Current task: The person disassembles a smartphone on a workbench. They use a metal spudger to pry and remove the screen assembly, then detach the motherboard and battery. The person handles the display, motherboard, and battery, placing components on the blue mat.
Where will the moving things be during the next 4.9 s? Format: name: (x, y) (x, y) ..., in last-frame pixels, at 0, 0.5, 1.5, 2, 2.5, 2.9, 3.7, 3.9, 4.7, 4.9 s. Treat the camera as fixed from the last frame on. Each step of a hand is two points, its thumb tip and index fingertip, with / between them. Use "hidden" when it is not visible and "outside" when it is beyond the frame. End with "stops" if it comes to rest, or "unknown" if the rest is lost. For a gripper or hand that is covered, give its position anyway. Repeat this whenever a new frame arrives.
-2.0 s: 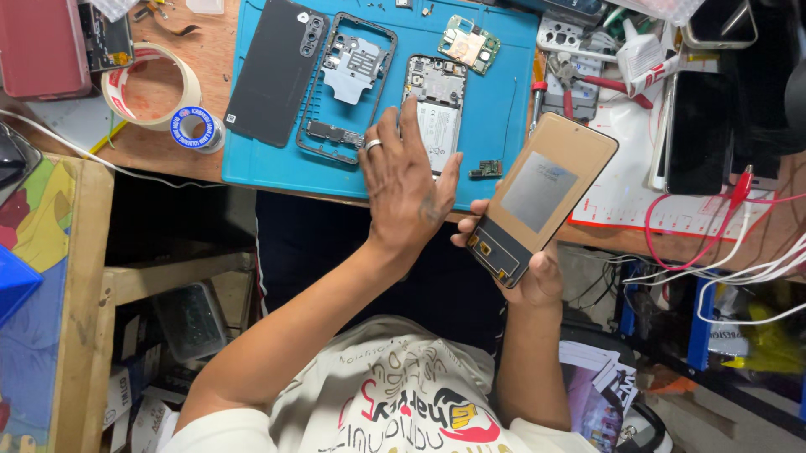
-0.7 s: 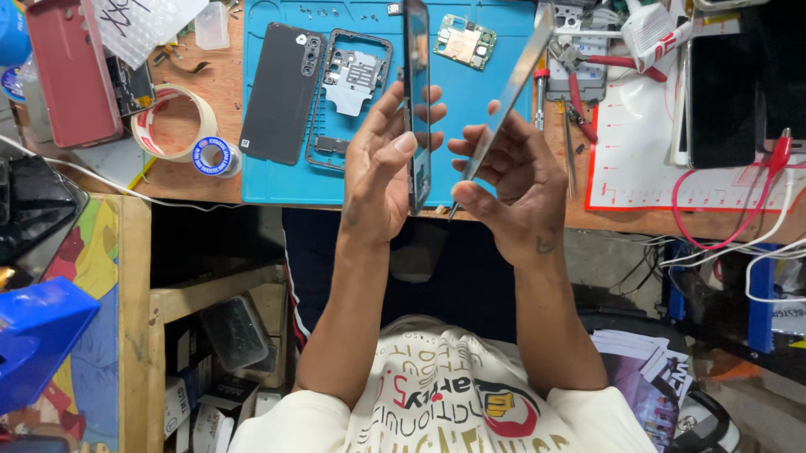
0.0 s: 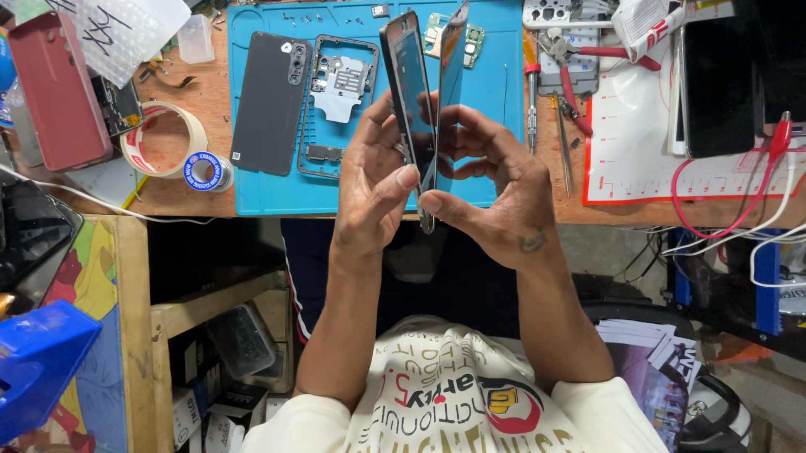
phone display panel with copper-coloured back: (448, 94) (431, 117) (414, 139) (416, 164) (417, 167) (422, 162) (418, 165) (419, 169) (411, 199) (413, 201)
phone chassis with battery: (412, 116) (419, 123) (409, 142) (412, 165) (412, 167) (418, 163) (414, 166) (415, 169) (403, 203) (408, 204)
left hand: (408, 174)/(404, 87) (425, 187)/(403, 89) (418, 189)/(397, 105) (411, 184)/(401, 141) (411, 180)/(404, 145) (413, 176)/(408, 145) (408, 178)/(408, 145) (409, 185)/(406, 146) (399, 233)/(405, 153) (407, 238)/(402, 155)
right hand: (425, 202)/(454, 112) (422, 211)/(434, 124) (417, 214)/(423, 138) (431, 232)/(417, 141) (433, 235)/(417, 149) (439, 228)/(424, 149) (434, 234)/(421, 150) (434, 240)/(421, 154) (421, 278)/(415, 189) (423, 277)/(415, 189)

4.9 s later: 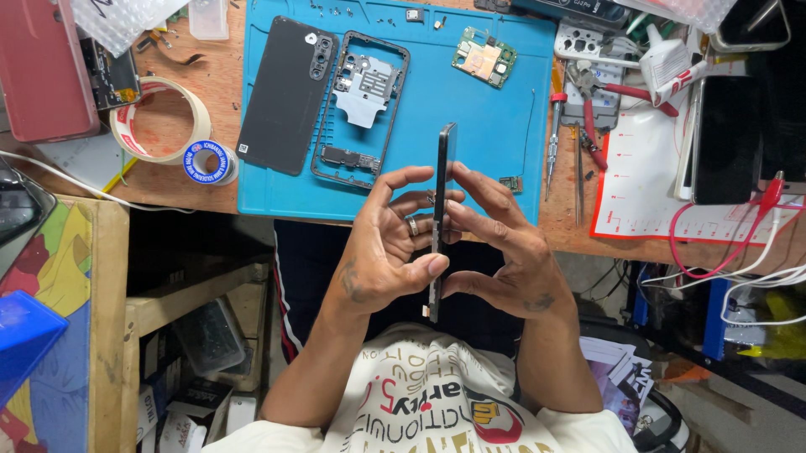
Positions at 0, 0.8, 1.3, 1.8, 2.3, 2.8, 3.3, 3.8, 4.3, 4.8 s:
phone display panel with copper-coloured back: (442, 220) (426, 237) (421, 247) (416, 260) (408, 259) (402, 211) (388, 202) (390, 202) (396, 205) (387, 202)
phone chassis with battery: (437, 223) (404, 242) hidden hidden hidden hidden (375, 209) (378, 210) (374, 208) (370, 205)
left hand: (441, 260)/(429, 169) (410, 287)/(432, 191) (360, 283)/(413, 201) (349, 301)/(402, 232) (357, 306)/(398, 218) (376, 234)/(398, 177) (357, 206)/(388, 182) (350, 202)/(397, 180) (357, 206)/(402, 178) (370, 212)/(386, 176)
right hand: (440, 296)/(448, 209) (418, 313)/(434, 233) (388, 323)/(426, 249) (382, 336)/(414, 279) (390, 331)/(415, 259) (410, 266)/(421, 216) (413, 277)/(413, 232) (419, 263)/(413, 225) (417, 274)/(412, 233) (411, 292)/(415, 235)

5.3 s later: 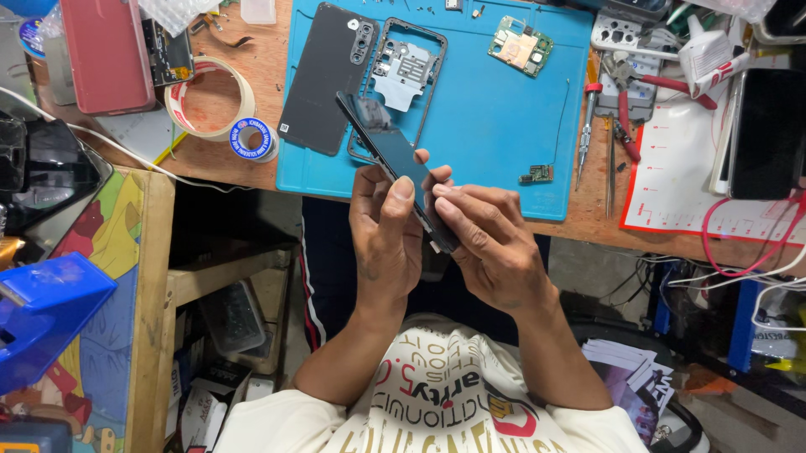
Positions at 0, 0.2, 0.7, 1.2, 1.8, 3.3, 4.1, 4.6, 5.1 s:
phone chassis with battery: (392, 175) (387, 174) (394, 173) (396, 170) (440, 130) (451, 145) (467, 96) (451, 109) (455, 111)
left hand: (401, 185)/(400, 166) (403, 188)/(395, 168) (415, 195)/(402, 166) (420, 190)/(402, 167) (425, 200)/(403, 166) (464, 162)/(503, 117) (460, 137)/(472, 116) (450, 147)/(462, 130) (449, 160)/(460, 141)
right hand: (440, 235)/(440, 200) (440, 234)/(438, 201) (443, 235)/(441, 205) (441, 234)/(442, 201) (489, 222)/(482, 189) (545, 221)/(503, 202) (537, 172)/(500, 167) (534, 168)/(491, 163) (525, 173)/(510, 147)

